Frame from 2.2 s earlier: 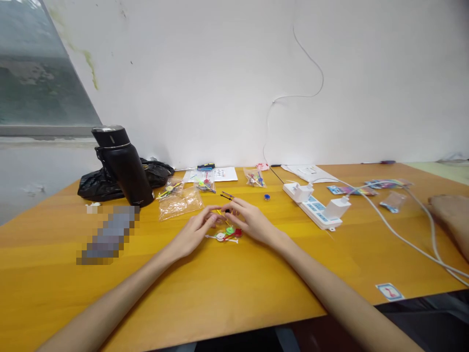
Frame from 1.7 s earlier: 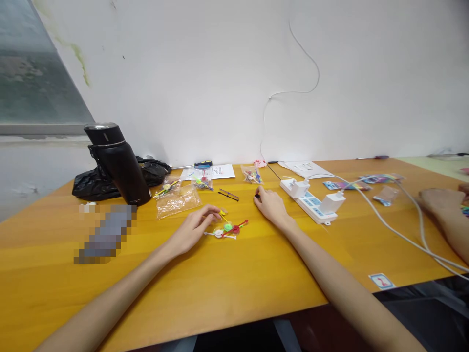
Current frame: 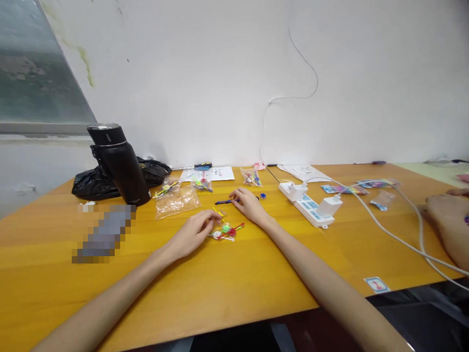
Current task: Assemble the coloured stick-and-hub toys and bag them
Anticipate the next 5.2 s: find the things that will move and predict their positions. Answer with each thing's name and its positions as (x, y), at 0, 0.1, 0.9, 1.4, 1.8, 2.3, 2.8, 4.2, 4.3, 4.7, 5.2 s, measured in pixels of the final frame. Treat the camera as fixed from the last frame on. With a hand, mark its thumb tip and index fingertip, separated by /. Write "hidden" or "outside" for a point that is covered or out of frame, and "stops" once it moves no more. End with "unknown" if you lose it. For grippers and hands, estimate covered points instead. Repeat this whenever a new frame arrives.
yellow plastic stick: (219, 213) (218, 213) (212, 214) (213, 209) (211, 209) (213, 209) (210, 205) (215, 214) (216, 216) hidden hidden
yellow round hub: (221, 214) (220, 214) (215, 216) (213, 209) (209, 208) (212, 208) (211, 208) (215, 214) (216, 216) hidden hidden
left hand: (214, 222)/(222, 222) (214, 222)/(221, 222) (205, 210)/(209, 208) (211, 211)/(214, 208) (211, 210)/(207, 202) (214, 211)/(212, 208) (214, 212)/(210, 205) (219, 219)/(219, 222) (220, 222)/(220, 226) (224, 229)/(228, 231) (224, 232)/(229, 236)
right hand: (234, 200)/(230, 198) (234, 200)/(230, 198) (221, 215)/(220, 214) (220, 213)/(217, 213) (216, 216)/(215, 216) (214, 212)/(211, 203) (215, 213)/(208, 205) (217, 218)/(218, 223) (218, 219)/(220, 224) (226, 228)/(225, 229) (228, 231)/(226, 232)

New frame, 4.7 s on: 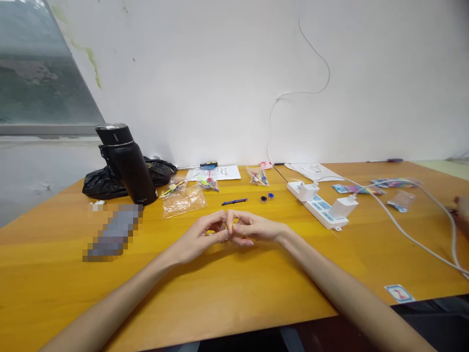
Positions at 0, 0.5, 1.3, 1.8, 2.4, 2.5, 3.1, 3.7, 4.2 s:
yellow round hub: hidden hidden hidden (199, 209) (196, 209) (196, 210) (197, 210) (213, 208) (223, 209)
left hand: (232, 231)/(236, 233) (232, 234)/(237, 238) (220, 215)/(220, 215) (215, 205)/(211, 208) (214, 206)/(212, 210) (214, 207)/(213, 210) (214, 209)/(211, 201) (213, 208)/(214, 202) (222, 216)/(225, 212)
right hand: (235, 231)/(234, 231) (237, 233)/(234, 234) (229, 211)/(225, 214) (229, 207)/(228, 209) (230, 210)/(228, 209) (230, 210)/(229, 210) (236, 207)/(235, 207) (229, 211)/(225, 204) (223, 222)/(222, 216)

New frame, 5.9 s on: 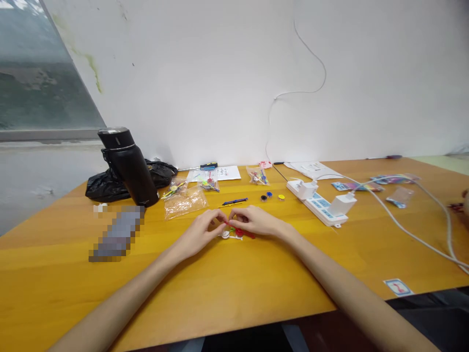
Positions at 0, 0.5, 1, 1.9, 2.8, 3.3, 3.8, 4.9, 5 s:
green plastic stick: (239, 223) (239, 208) (232, 220) (225, 211) (226, 221) (227, 211) (222, 200) hidden hidden
green round hub: (237, 222) (238, 208) (230, 218) (222, 210) (220, 223) hidden hidden (220, 211) (222, 212)
left hand: (228, 224)/(229, 226) (227, 226)/(228, 226) (230, 224)/(228, 210) (224, 215)/(222, 208) (227, 226)/(223, 226) (219, 210)/(218, 212) (212, 203)/(209, 201) (223, 215)/(225, 207) (225, 217)/(228, 208)
right hand: (230, 223)/(231, 229) (237, 199)/(242, 209) (227, 207)/(231, 219) (227, 211)/(218, 201) (226, 220)/(226, 224) (227, 213)/(222, 209) (236, 199)/(237, 204) (223, 221)/(217, 211) (223, 221)/(218, 212)

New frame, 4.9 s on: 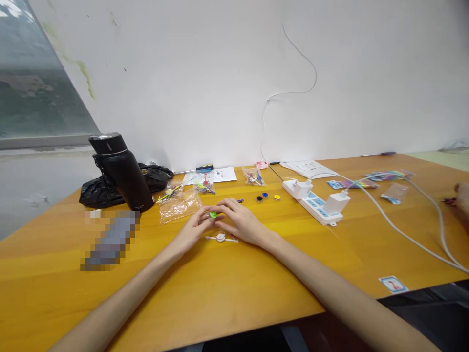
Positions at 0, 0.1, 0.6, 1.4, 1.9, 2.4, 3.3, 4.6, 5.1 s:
green round hub: (213, 214) (215, 215) (225, 213) (263, 182) (253, 191) stops
red plastic stick: (233, 233) (233, 233) (233, 233) (233, 233) (233, 233) (230, 234) (215, 218) (217, 223) (215, 228)
red round hub: (233, 234) (233, 234) (233, 234) (233, 234) (233, 234) (231, 234) (216, 219) (218, 224) (215, 228)
left hand: (217, 218)/(220, 210) (219, 219)/(222, 210) (220, 223)/(219, 212) (219, 224)/(218, 214) (219, 223)/(219, 215) (221, 224)/(220, 215) (209, 207)/(202, 201) (223, 225)/(226, 227) (223, 230)/(218, 234)
right hand: (217, 223)/(211, 214) (218, 224)/(212, 215) (223, 218)/(225, 213) (263, 186)/(261, 181) (254, 193)/(251, 190) (249, 193)/(246, 190) (219, 219)/(214, 220) (221, 225)/(219, 227) (220, 229)/(218, 232)

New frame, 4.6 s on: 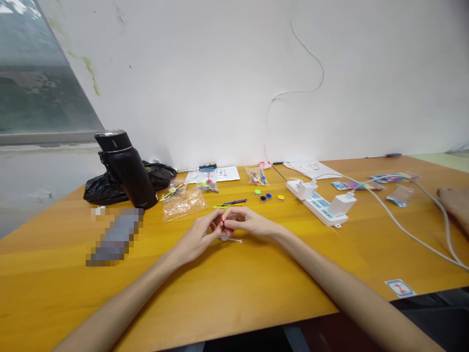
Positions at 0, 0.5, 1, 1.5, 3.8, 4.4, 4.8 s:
red plastic stick: (224, 222) (220, 227) (222, 229) (235, 198) (231, 213) stops
red round hub: (223, 223) (220, 227) (213, 220) hidden (261, 180) (254, 197) (254, 198)
left hand: (227, 224)/(230, 226) (228, 229)/(222, 233) (215, 224)/(215, 228) (213, 219)/(213, 215) (213, 209)/(214, 213) (228, 241)/(231, 232) (227, 234)/(227, 231)
right hand: (226, 224)/(224, 226) (225, 228)/(223, 231) (226, 228)/(226, 232) (241, 200)/(238, 200) (261, 184)/(259, 179) (253, 200)/(251, 198) (250, 196)/(247, 192)

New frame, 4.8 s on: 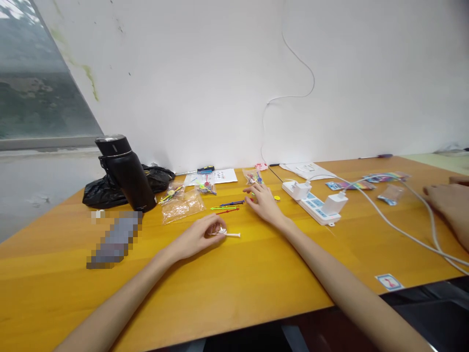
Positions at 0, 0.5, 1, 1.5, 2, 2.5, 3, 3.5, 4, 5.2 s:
white plastic stick: (226, 235) (217, 223) (221, 216) (223, 220) (221, 222) (227, 222) (225, 206) (220, 208) (219, 205) (222, 201)
white round hub: (222, 231) (217, 220) (219, 217) (220, 221) (220, 224) (217, 225) (211, 222) (205, 220) (200, 220) (209, 227)
left hand: (225, 234)/(225, 231) (217, 216)/(219, 215) (217, 215)/(219, 213) (222, 220)/(222, 225) (224, 233)/(226, 229) (222, 225)/(223, 230) (222, 220)/(221, 224) (212, 208)/(212, 217) (208, 205)/(211, 213) (220, 226)/(223, 231)
right hand: (247, 197)/(244, 194) (223, 224)/(210, 212) (219, 222)/(213, 213) (223, 218)/(217, 220) (223, 226)/(224, 230) (224, 217)/(222, 223) (228, 207)/(228, 206) (228, 205)/(227, 208) (230, 203)/(231, 209) (234, 202)/(234, 206)

